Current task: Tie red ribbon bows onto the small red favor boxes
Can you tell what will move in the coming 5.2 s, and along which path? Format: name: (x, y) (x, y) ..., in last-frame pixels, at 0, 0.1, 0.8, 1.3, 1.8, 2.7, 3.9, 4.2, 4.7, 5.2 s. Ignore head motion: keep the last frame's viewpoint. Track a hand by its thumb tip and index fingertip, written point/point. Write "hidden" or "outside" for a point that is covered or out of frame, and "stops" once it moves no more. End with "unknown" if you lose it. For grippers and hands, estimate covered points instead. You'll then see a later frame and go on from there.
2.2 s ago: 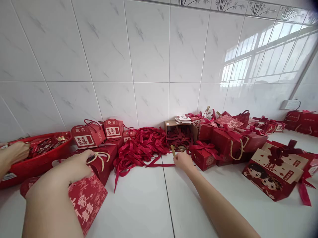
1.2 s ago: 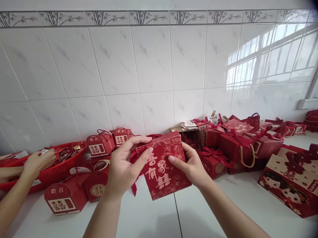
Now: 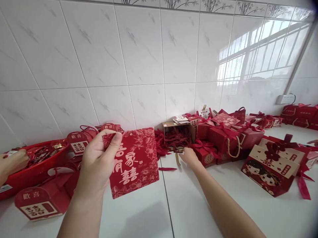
flat red patterned gift bag: (133, 162) (132, 162) (129, 162) (129, 163) (130, 163) (160, 186) (144, 172) (148, 165) (153, 161) (160, 165)
tan strap handle: (177, 159) (177, 157) (175, 160) (182, 165) (184, 161) (167, 174) hidden (142, 190) (141, 186) hidden
left hand: (121, 133)/(119, 136) (119, 133)/(117, 136) (115, 133)/(115, 136) (118, 133)/(117, 137) (122, 133)/(119, 139) (153, 178)/(161, 180) (135, 143)/(140, 145) (138, 154)/(143, 152) (148, 168)/(156, 164) (163, 187)/(160, 178)
right hand: (179, 152)/(180, 150) (176, 155)/(178, 152) (171, 163)/(171, 159) (170, 152)/(166, 150) (167, 140)/(162, 138) (174, 157)/(177, 150) (208, 188)/(210, 181) (164, 169)/(162, 174) (170, 163)/(162, 169) (165, 174)/(173, 156)

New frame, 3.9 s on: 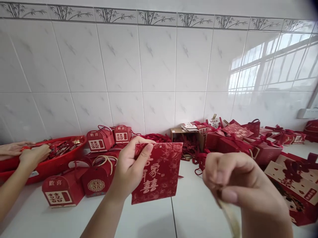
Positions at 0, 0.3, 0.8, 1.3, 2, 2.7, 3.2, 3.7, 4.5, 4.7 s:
flat red patterned gift bag: (158, 172) (162, 165) (168, 162) (175, 166) (184, 159) (177, 171) (178, 167) (181, 165) (175, 165) (175, 165)
tan strap handle: (229, 213) (169, 179) (170, 175) (175, 180) (164, 163) (163, 213) (158, 194) (161, 191) (161, 193) (161, 194)
left hand: (152, 144)/(154, 146) (154, 154)/(159, 153) (163, 168)/(171, 164) (177, 186)/(175, 176) (144, 161)/(142, 171) (148, 178)/(148, 179) (169, 175)/(182, 173) (167, 170)/(179, 161) (167, 171)/(171, 153) (166, 172)/(173, 155)
right hand: (220, 192)/(222, 185) (177, 171)/(176, 175) (182, 166)/(176, 170) (179, 175)/(186, 159) (186, 162)/(196, 160) (182, 181)/(190, 176) (179, 181)/(187, 178) (184, 177)/(191, 176) (178, 179)/(185, 176) (178, 179)/(186, 176)

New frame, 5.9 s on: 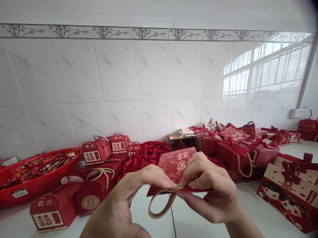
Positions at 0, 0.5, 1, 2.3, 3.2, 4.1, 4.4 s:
flat red patterned gift bag: (176, 169) (174, 167) (178, 161) (171, 167) (168, 173) (170, 218) (208, 121)
tan strap handle: (160, 206) (162, 201) (164, 199) (169, 206) (162, 202) (162, 174) (204, 123)
left hand: outside/(171, 188) (175, 205)/(174, 188) (168, 191)/(180, 190) (169, 196)/(184, 197) (166, 192)/(159, 162) (159, 173)/(148, 148) (150, 161)/(137, 142)
right hand: (184, 190)/(197, 197) (187, 190)/(201, 196) (182, 183)/(183, 177) (178, 185)/(173, 181) (173, 187)/(171, 186) (180, 191)/(185, 196) (212, 137)/(215, 125)

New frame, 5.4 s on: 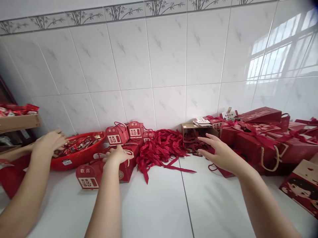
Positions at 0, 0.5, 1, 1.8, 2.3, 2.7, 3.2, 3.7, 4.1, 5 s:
small red favor box with rope handles: (125, 167) (135, 177) (166, 183) (165, 182) (171, 184) stops
red ribbon: (179, 169) (176, 169) (190, 154) (223, 190) (221, 193) (217, 197) (212, 195) (213, 194) (211, 193) (194, 183)
left hand: (132, 155)/(121, 148) (138, 169)/(139, 163) (172, 164)/(177, 169) (167, 176)/(168, 161) (177, 176)/(177, 162) (178, 177)/(176, 152) (180, 171)/(182, 164) (180, 170)/(184, 164) (181, 171)/(184, 166) (171, 145)/(171, 151)
right hand: (200, 149)/(198, 138) (182, 171)/(181, 168) (191, 147)/(190, 151) (198, 138)/(196, 135) (193, 146)/(187, 143) (189, 158)/(186, 163) (186, 159)/(191, 169) (187, 159)/(193, 169) (186, 159)/(191, 170) (182, 156)/(179, 154)

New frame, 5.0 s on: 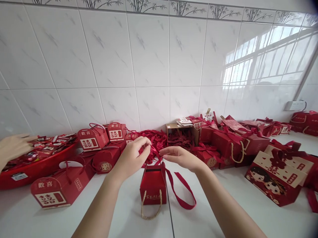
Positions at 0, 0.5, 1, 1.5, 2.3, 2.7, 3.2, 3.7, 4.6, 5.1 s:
red ribbon: (173, 184) (178, 164) (212, 142) (213, 151) (176, 187) (179, 187) (177, 185) (177, 184) (180, 183) (189, 165)
left hand: (152, 148)/(152, 153) (138, 153)/(138, 151) (125, 214)/(125, 199) (127, 212)/(122, 198) (128, 204)/(123, 201) (131, 192)/(128, 187) (130, 192)/(128, 186) (131, 190)/(129, 183) (128, 183)/(130, 179) (154, 176)/(149, 160)
right hand: (163, 158)/(160, 156) (176, 152)/(175, 155) (234, 123)/(230, 127) (232, 124)/(232, 128) (183, 176)/(185, 186) (188, 190)/(186, 191) (190, 189)/(187, 189) (193, 186)/(188, 189) (195, 163)/(193, 163) (202, 129)/(202, 129)

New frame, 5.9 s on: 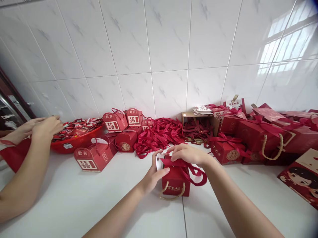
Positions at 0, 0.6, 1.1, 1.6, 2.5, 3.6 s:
red ribbon: (196, 175) (198, 178) (199, 182) (200, 182) (194, 173) (197, 171)
left hand: (168, 167)/(163, 152) (168, 167)/(167, 152) (165, 158)/(164, 164) (165, 160)/(163, 164) (159, 170)/(159, 172) (165, 161)/(160, 167)
right hand: (173, 158)/(179, 162) (172, 162)/(178, 163) (172, 161)/(175, 164) (172, 162)/(176, 163) (170, 159)/(173, 162) (179, 161)/(187, 161)

